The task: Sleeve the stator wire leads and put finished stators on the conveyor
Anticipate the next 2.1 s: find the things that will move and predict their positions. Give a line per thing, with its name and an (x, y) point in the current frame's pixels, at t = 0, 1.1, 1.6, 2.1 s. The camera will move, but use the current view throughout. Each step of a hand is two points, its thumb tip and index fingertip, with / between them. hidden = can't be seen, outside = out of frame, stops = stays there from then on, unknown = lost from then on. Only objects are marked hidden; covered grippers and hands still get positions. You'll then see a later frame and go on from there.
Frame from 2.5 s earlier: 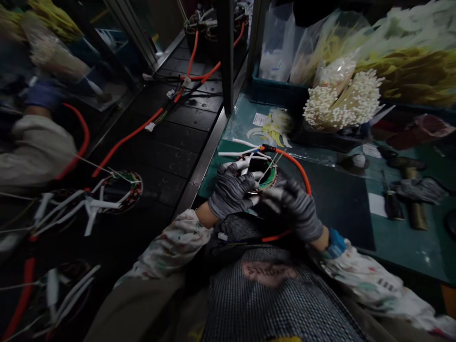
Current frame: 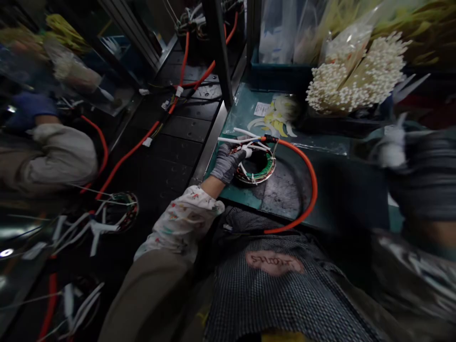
stator with orange cable and white sleeved leads: (255, 162) (261, 192) (272, 189) (289, 178)
white cable tie: (244, 171) (264, 226) (272, 221) (288, 216)
small pale hand tool: (393, 143) hidden (298, 206) (314, 195)
left hand: (254, 149)/(250, 143) (254, 197)/(258, 185) (272, 190)/(276, 175) (296, 163)/(295, 153)

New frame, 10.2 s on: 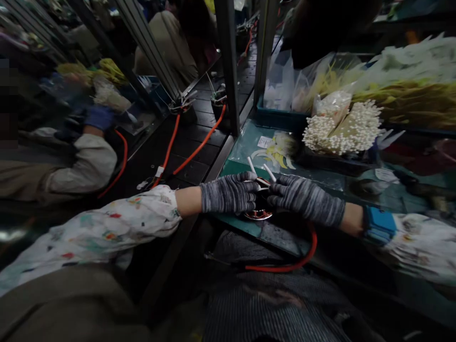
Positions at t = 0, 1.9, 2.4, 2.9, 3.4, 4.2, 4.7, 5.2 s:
stator with orange cable and white sleeved leads: (259, 201) (259, 197) (264, 199) (258, 199) (260, 200) (251, 198) (262, 214) (266, 214)
green curved circuit board: hidden hidden (313, 179) (290, 185) (305, 180) hidden hidden hidden
right hand: (268, 199)/(266, 200) (318, 229)/(312, 216) (306, 184)/(303, 178) (286, 189)/(281, 185) (306, 180)/(292, 187) (252, 211)/(245, 204) (262, 230)/(252, 224) (283, 231)/(270, 220)

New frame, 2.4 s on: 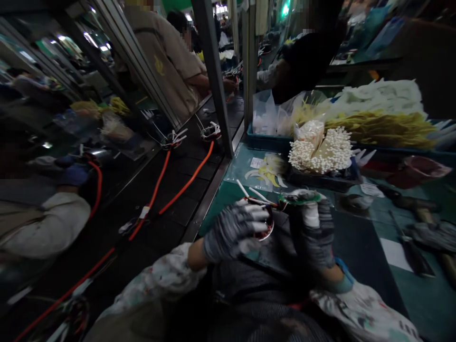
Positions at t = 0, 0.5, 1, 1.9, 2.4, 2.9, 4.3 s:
stator with orange cable and white sleeved leads: (258, 220) (252, 220) (254, 221) (246, 220) (258, 236) (261, 236) (286, 237)
green curved circuit board: (301, 199) (281, 204) (294, 199) hidden hidden hidden hidden
left hand: (261, 241)/(268, 230) (251, 172)/(247, 171) (246, 208)/(257, 193) (243, 228)/(235, 199) (256, 263)/(255, 215) (259, 258)/(257, 216) (289, 255)/(280, 211)
right hand: (295, 204)/(292, 197) (277, 209)/(273, 205) (295, 200)/(283, 207) (247, 233)/(241, 226) (259, 254)/(249, 247) (279, 254)/(265, 242) (294, 240)/(292, 207)

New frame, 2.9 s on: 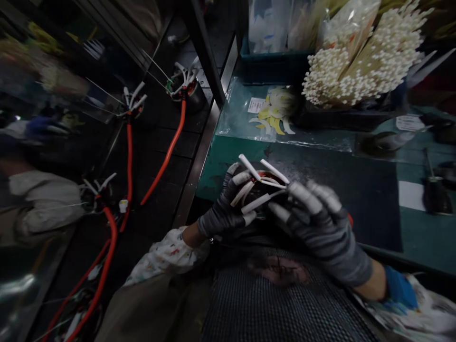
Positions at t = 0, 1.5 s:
stator with orange cable and white sleeved leads: (259, 195) (288, 192)
left hand: (257, 214)/(254, 175) (290, 209)/(283, 164)
right hand: (279, 209)/(264, 201) (297, 194)/(298, 159)

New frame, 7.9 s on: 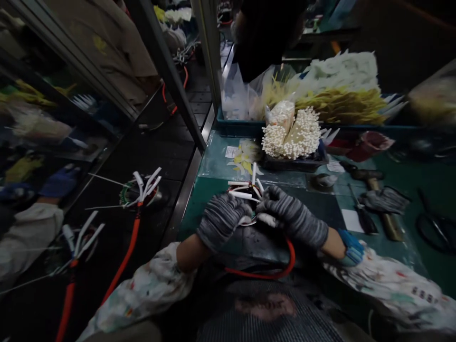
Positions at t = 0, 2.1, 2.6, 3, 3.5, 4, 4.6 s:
white cable tie: (251, 199) (268, 236) (257, 228) hidden hidden hidden hidden
left hand: (247, 214)/(247, 205) (253, 226)/(250, 217) (255, 225)/(251, 218) (257, 224)/(250, 219) (257, 226)/(249, 217) (258, 226)/(249, 216) (254, 223)/(248, 218)
right hand: (257, 214)/(256, 215) (292, 254)/(274, 253) (266, 238)/(262, 234) (248, 207)/(250, 207) (257, 215)/(253, 212) (258, 215)/(253, 212) (257, 225)/(253, 223)

